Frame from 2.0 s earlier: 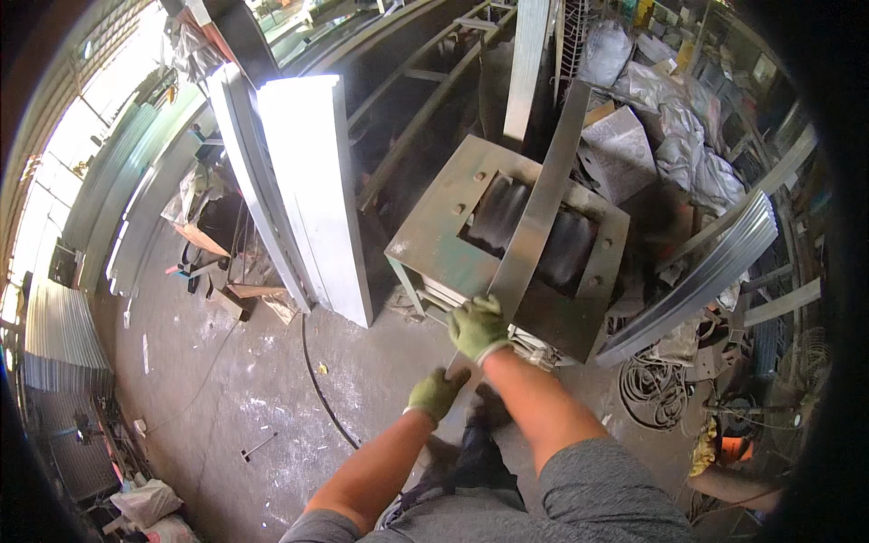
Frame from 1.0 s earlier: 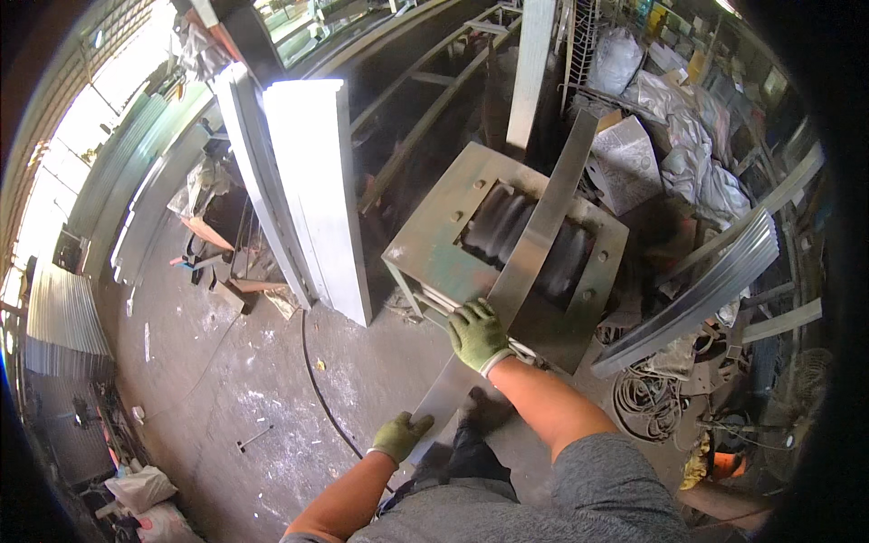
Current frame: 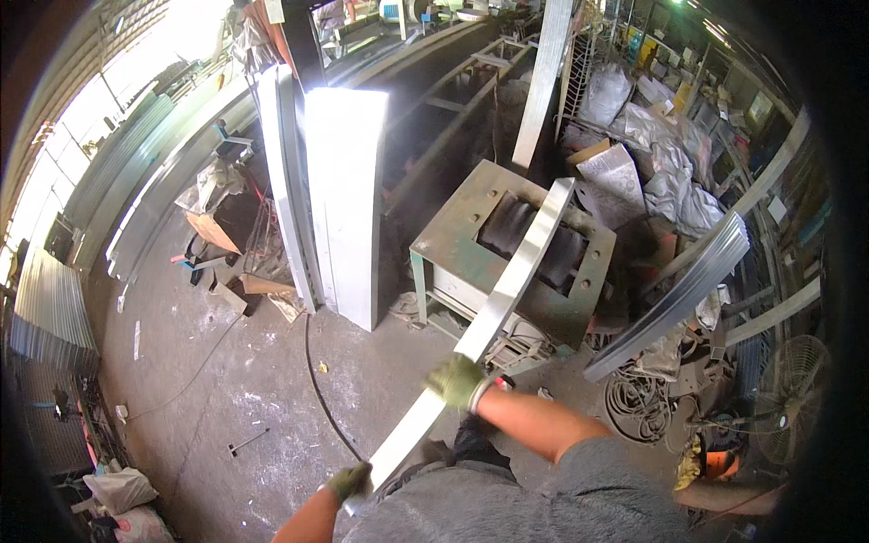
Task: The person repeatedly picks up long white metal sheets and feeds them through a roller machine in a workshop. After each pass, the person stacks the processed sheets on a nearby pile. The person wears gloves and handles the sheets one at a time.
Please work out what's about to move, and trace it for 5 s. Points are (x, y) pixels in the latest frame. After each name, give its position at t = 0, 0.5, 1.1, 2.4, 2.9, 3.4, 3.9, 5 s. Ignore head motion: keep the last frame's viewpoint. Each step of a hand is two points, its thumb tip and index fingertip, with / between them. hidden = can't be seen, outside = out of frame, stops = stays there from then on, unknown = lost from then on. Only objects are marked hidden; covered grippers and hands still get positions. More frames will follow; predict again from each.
long flat silver metal bar: (464, 356) (488, 310) (455, 385) (546, 200) (546, 216) (482, 351) (445, 396) (491, 334)
left hand: (367, 466)/(365, 482) (398, 451)/(398, 426) (360, 520)/(363, 500) (500, 279)/(488, 286) (486, 315)/(473, 320) (382, 489)/(379, 480) (344, 527)/(340, 515) (410, 440)/(401, 452)
right hand: (425, 387)/(434, 380) (446, 311)/(462, 320) (388, 422)/(405, 427) (549, 415)/(552, 409) (588, 386)/(592, 381) (481, 342)/(483, 327) (424, 420)/(425, 411) (483, 286)/(493, 293)

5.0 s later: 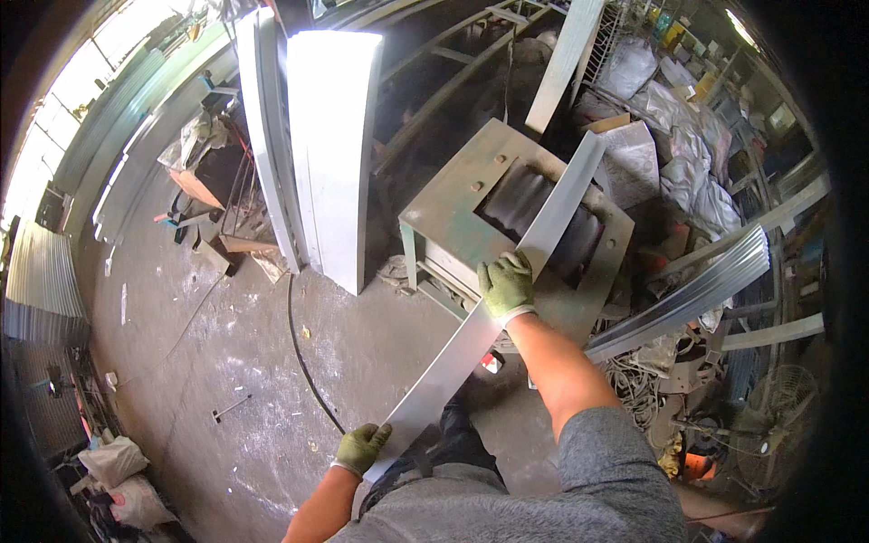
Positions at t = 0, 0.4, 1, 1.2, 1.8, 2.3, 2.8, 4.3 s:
long flat silver metal bar: (486, 320) (450, 369) (431, 389) (435, 381) (524, 264) (518, 280) (454, 359) (559, 190)
left hand: (390, 428)/(381, 437) (354, 463)/(352, 468) (311, 507)/(310, 509) (314, 502)/(313, 505) (448, 373)/(425, 373) (449, 385)/(425, 386) (380, 460)/(365, 457) (496, 281)/(484, 282)
right hand: (481, 265)/(492, 273) (439, 325)/(451, 328) (377, 412)/(387, 412) (381, 407)/(391, 401) (501, 261)/(510, 244) (496, 274)/(515, 252) (416, 377)/(440, 351) (504, 269)/(514, 251)

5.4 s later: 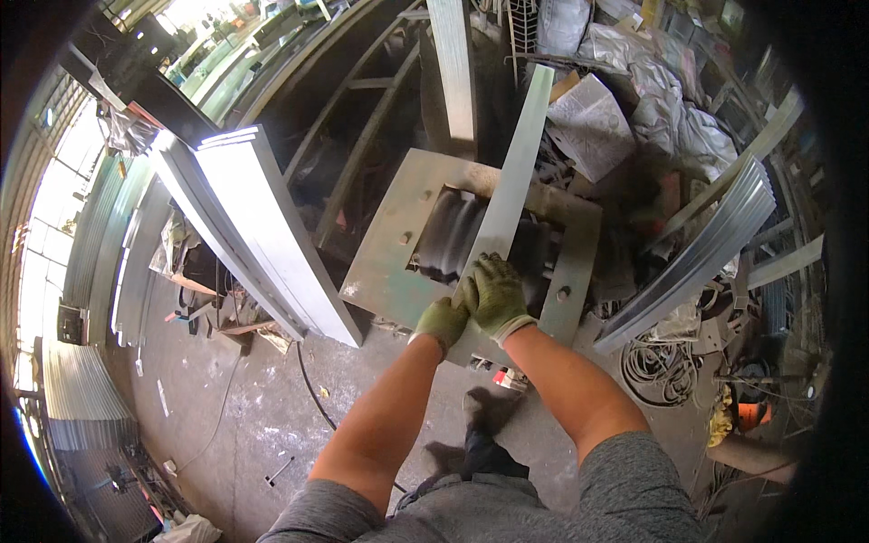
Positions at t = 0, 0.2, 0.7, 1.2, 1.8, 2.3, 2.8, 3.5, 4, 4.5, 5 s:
long flat silver metal bar: (505, 208) (496, 224) (486, 283) (455, 380) (398, 450) (426, 405) (480, 313) (404, 438) (443, 389) (474, 340) (450, 387)
left hand: (467, 309)/(455, 310) (459, 348)/(443, 349) (445, 411)/(427, 413) (419, 469)/(406, 466) (356, 534)/(352, 530) (310, 499)/(302, 500) (361, 463)/(342, 441) (310, 505)/(270, 470) (364, 515)/(357, 509) (411, 464)/(405, 462) (390, 507)/(386, 502)
right hand: (470, 283)/(475, 270) (459, 316)/(461, 307) (442, 302)/(444, 292) (415, 384)/(421, 376) (372, 468)/(360, 456) (421, 411)/(399, 390) (426, 392)/(434, 371) (426, 436)/(411, 418) (457, 382)/(445, 370) (500, 285)/(491, 268) (458, 368)/(447, 355)

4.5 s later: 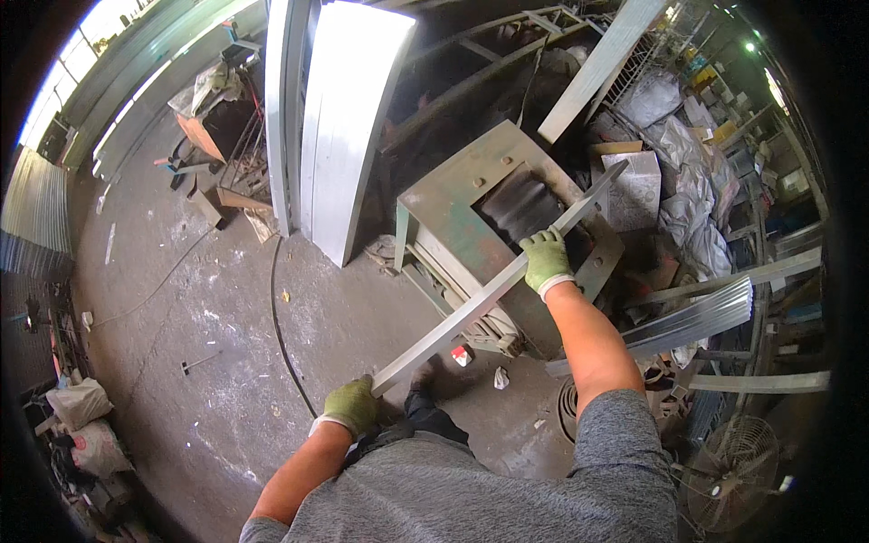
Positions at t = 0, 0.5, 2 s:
long flat silver metal bar: (489, 296) (448, 330) (490, 294)
left hand: (377, 393)/(369, 389) (330, 435)/(325, 428) (419, 359)/(400, 369)
right hand: (525, 263)/(524, 246) (464, 315)/(459, 299) (503, 246)/(508, 241)

